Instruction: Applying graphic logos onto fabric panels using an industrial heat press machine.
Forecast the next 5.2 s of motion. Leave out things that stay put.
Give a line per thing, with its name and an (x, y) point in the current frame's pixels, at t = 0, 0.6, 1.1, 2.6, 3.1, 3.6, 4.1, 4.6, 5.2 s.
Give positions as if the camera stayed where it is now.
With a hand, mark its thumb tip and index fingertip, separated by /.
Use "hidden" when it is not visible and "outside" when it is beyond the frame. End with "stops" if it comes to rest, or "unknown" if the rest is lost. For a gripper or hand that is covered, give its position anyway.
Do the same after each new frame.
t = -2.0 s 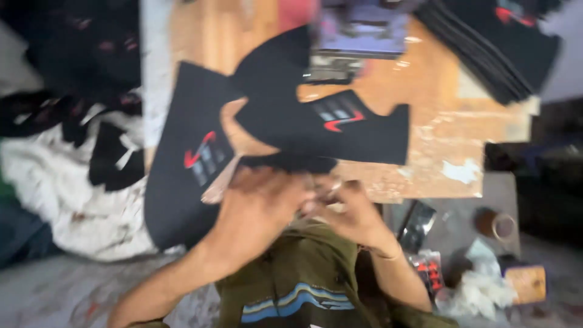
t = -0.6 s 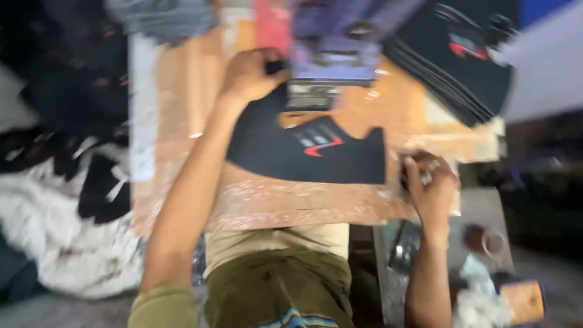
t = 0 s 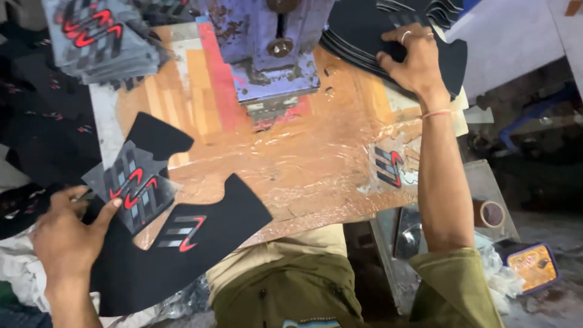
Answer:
black fabric shoe panel: (141, 255) (116, 261) stops
black fabric shoe panel: (383, 32) outside (253, 206) (242, 155) (234, 149) stops
clear logo transfer sheet: (392, 168) (392, 168) (392, 168) (331, 192) (264, 112) (213, 155) (264, 106) (250, 111) (255, 110)
left hand: (118, 204)/(78, 192) (237, 185)/(208, 143) (277, 197)/(244, 142) (262, 165)/(250, 128) (266, 166)/(250, 135) (259, 162)/(248, 128) (264, 166)/(247, 131) (261, 162)/(235, 135) (259, 161)/(238, 126)
right hand: (384, 55)/(387, 40) (473, 48)/(468, 49) (319, 221)/(320, 208) (358, 168)/(353, 162) (297, 114)/(294, 104) (254, 154)/(246, 145) (296, 105)/(295, 100) (282, 120)/(291, 103) (292, 118)/(294, 108)

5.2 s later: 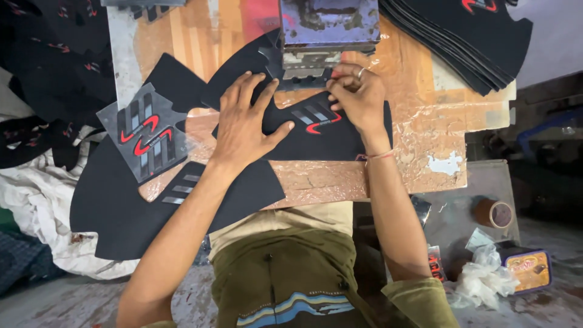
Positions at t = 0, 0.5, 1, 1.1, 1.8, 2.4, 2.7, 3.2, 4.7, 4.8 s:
black fabric shoe panel: (130, 208) (130, 208) (130, 208) (130, 208) (152, 220) (178, 235) (177, 233) (109, 213) hidden hidden
black fabric shoe panel: (264, 105) (264, 105) (264, 105) (264, 105) (264, 105) (264, 105) (264, 105) (264, 105) (163, 200) (154, 205)
black fabric shoe panel: (466, 20) (466, 20) (466, 20) (466, 20) (466, 20) (466, 20) (466, 20) (466, 20) outside outside
clear logo transfer sheet: (293, 68) (294, 71) (297, 70) (297, 67) (299, 72) (299, 72) (299, 72) (299, 72) (164, 135) (157, 135)
clear logo transfer sheet: (144, 133) (144, 133) (144, 133) (144, 133) (144, 142) (192, 244) (241, 268) (399, 132) (433, 149) (433, 149)
left hand: (290, 126)/(274, 83) (290, 126)/(275, 82) (291, 126)/(277, 81) (292, 126)/(277, 82) (135, 134)/(99, 115) (186, 275)/(185, 272) (233, 260)/(230, 254) (69, 226)/(48, 206) (148, 138)/(107, 132) (150, 142)/(75, 115)
right hand: (329, 84)/(333, 73) (336, 83)/(334, 72) (333, 84)/(333, 74) (333, 84)/(334, 74) (359, 145)/(360, 136) (196, 131)/(172, 108) (228, 226)/(210, 179) (417, 132)/(433, 117) (470, 17)/(473, 24) (547, 5)/(541, 17)

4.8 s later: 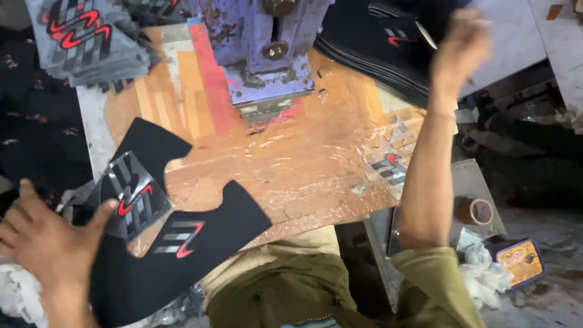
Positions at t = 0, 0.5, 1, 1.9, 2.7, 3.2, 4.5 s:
black fabric shoe panel: (132, 264) (115, 266) (115, 266) (115, 266) (115, 266) (115, 266) (195, 251)
black fabric shoe panel: (442, 18) (251, 211) (231, 157) (216, 156) stops
clear logo transfer sheet: (128, 196) (121, 200) (121, 200) (121, 200) (121, 200) (121, 200) (205, 193)
clear logo transfer sheet: (387, 164) (387, 164) (387, 164) (303, 183) (258, 109) stops
left hand: (122, 204)/(44, 191) (267, 195)/(237, 143) (247, 130)/(216, 87) (258, 172)/(243, 132) (258, 168)/(233, 128) (258, 167)/(234, 127) (195, 179)/(190, 157)
right hand: (455, 28)/(454, 37) (306, 236)/(303, 223) (290, 123)/(305, 99) (331, 172)/(323, 156) (288, 119)/(291, 106) (288, 120)/(292, 106) (210, 166)/(206, 160)

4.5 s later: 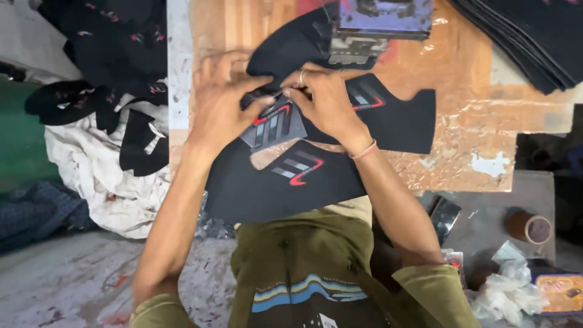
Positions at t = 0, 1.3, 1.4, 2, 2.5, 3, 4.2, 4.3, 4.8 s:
black fabric shoe panel: (305, 64) (305, 64) (305, 64) (311, 84) (234, 136) (175, 160) stops
black fabric shoe panel: (533, 23) (533, 23) (533, 23) (533, 23) outside (516, 8) (319, 83) (324, 78) (310, 84)
clear logo transfer sheet: (346, 47) (346, 47) (346, 47) (346, 47) (257, 68) (198, 88) stops
clear logo transfer sheet: hidden outside outside (438, 135) (484, 139) hidden (490, 118) (487, 148) (310, 108)
left hand: (269, 104)/(271, 79) outside outside (318, 54)/(306, 11) (237, 68)/(218, 62) (280, 87)/(268, 46) (337, 79)/(327, 42) (337, 98)/(334, 61) (328, 105)/(332, 62)
right hand: (286, 94)/(284, 87) (382, 149)/(385, 143) (384, 146)/(387, 140) (449, 147)/(453, 142) (524, 22)/outside (501, 133)/(495, 116) (454, 106)/(494, 95) (496, 149)/(516, 155) (358, 136)/(351, 117)

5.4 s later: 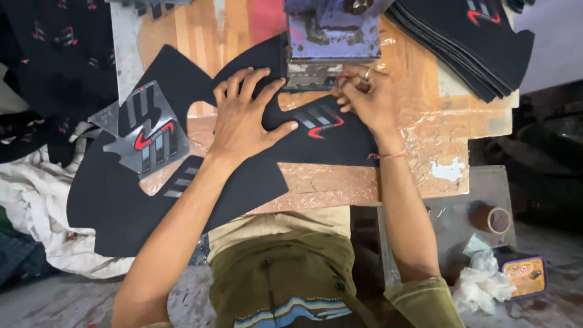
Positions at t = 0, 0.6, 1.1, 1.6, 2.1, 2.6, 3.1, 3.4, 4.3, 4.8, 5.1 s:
black fabric shoe panel: (129, 202) (129, 202) (129, 202) (208, 239) (212, 213) (35, 171) hidden hidden hidden hidden hidden
black fabric shoe panel: (269, 109) (269, 109) (269, 109) (269, 109) (269, 109) (269, 109) (269, 109) (269, 109) (181, 196) (137, 207) (137, 207)
black fabric shoe panel: (469, 26) (469, 26) (469, 26) (469, 26) (469, 26) (469, 26) (469, 26) (469, 26) (459, 9) outside (287, 170)
clear logo transfer sheet: (146, 130) (146, 130) (146, 130) (202, 176) (231, 178) hidden hidden hidden hidden hidden hidden
clear logo transfer sheet: (314, 75) (314, 74) (308, 77) (308, 77) (308, 77) (308, 77) (308, 77) (308, 77) (188, 120) (154, 135) (154, 135)
clear logo transfer sheet: hidden hidden hidden hidden hidden hidden outside (233, 93) (432, 153) stops
left hand: (293, 127)/(280, 81) (293, 127)/(284, 83) (236, 116)/(208, 56) (203, 161)/(180, 113) (218, 130)/(219, 135) (14, 152)/(5, 145) outside (215, 138)/(236, 115) (168, 127)/(144, 123) (241, 137)/(223, 85) (302, 150)/(286, 95)
right hand: (343, 81)/(340, 72) (345, 78)/(341, 72) (353, 105)/(356, 90) (250, 174)/(253, 118) (248, 208)/(234, 199) (351, 196)/(351, 189) (341, 169)/(345, 167) (339, 171)/(334, 158) (460, 50)/(469, 28) (533, 99)/(533, 76) (333, 219)/(324, 211)

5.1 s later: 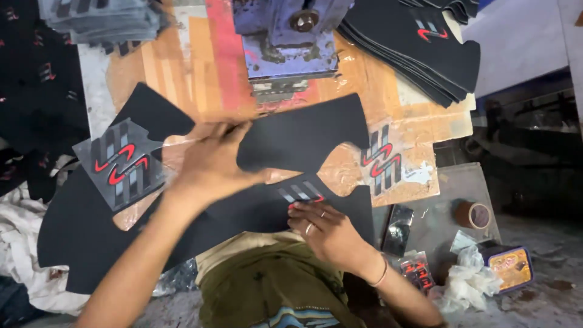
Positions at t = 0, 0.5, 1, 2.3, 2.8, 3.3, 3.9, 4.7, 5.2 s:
black fabric shoe panel: (105, 237) (105, 237) (105, 237) (105, 237) (105, 237) (105, 237) (177, 250) (163, 231) hidden
black fabric shoe panel: (255, 187) (242, 150) (240, 139) (229, 134) stops
clear logo transfer sheet: (120, 164) (120, 164) (120, 164) (120, 164) (120, 164) (120, 169) (174, 182) (284, 207) (357, 132)
clear logo transfer sheet: (383, 160) (383, 160) (383, 160) (275, 92) (279, 94) (268, 97) stops
left hand: (268, 166)/(248, 114) (260, 129)/(214, 83) (265, 113)/(232, 64) (267, 147)/(246, 102) (267, 146)/(248, 101) (134, 151)/(90, 119) (165, 155)/(149, 146) (245, 224)/(235, 185) unknown
right hand: (305, 230)/(296, 223) (304, 131)/(317, 88) (317, 109)/(328, 80) (305, 98)/(306, 86) (307, 98)/(304, 89) (333, 144)/(334, 134) (209, 149)/(179, 127) (298, 223)/(295, 195) (357, 136)/(369, 114)

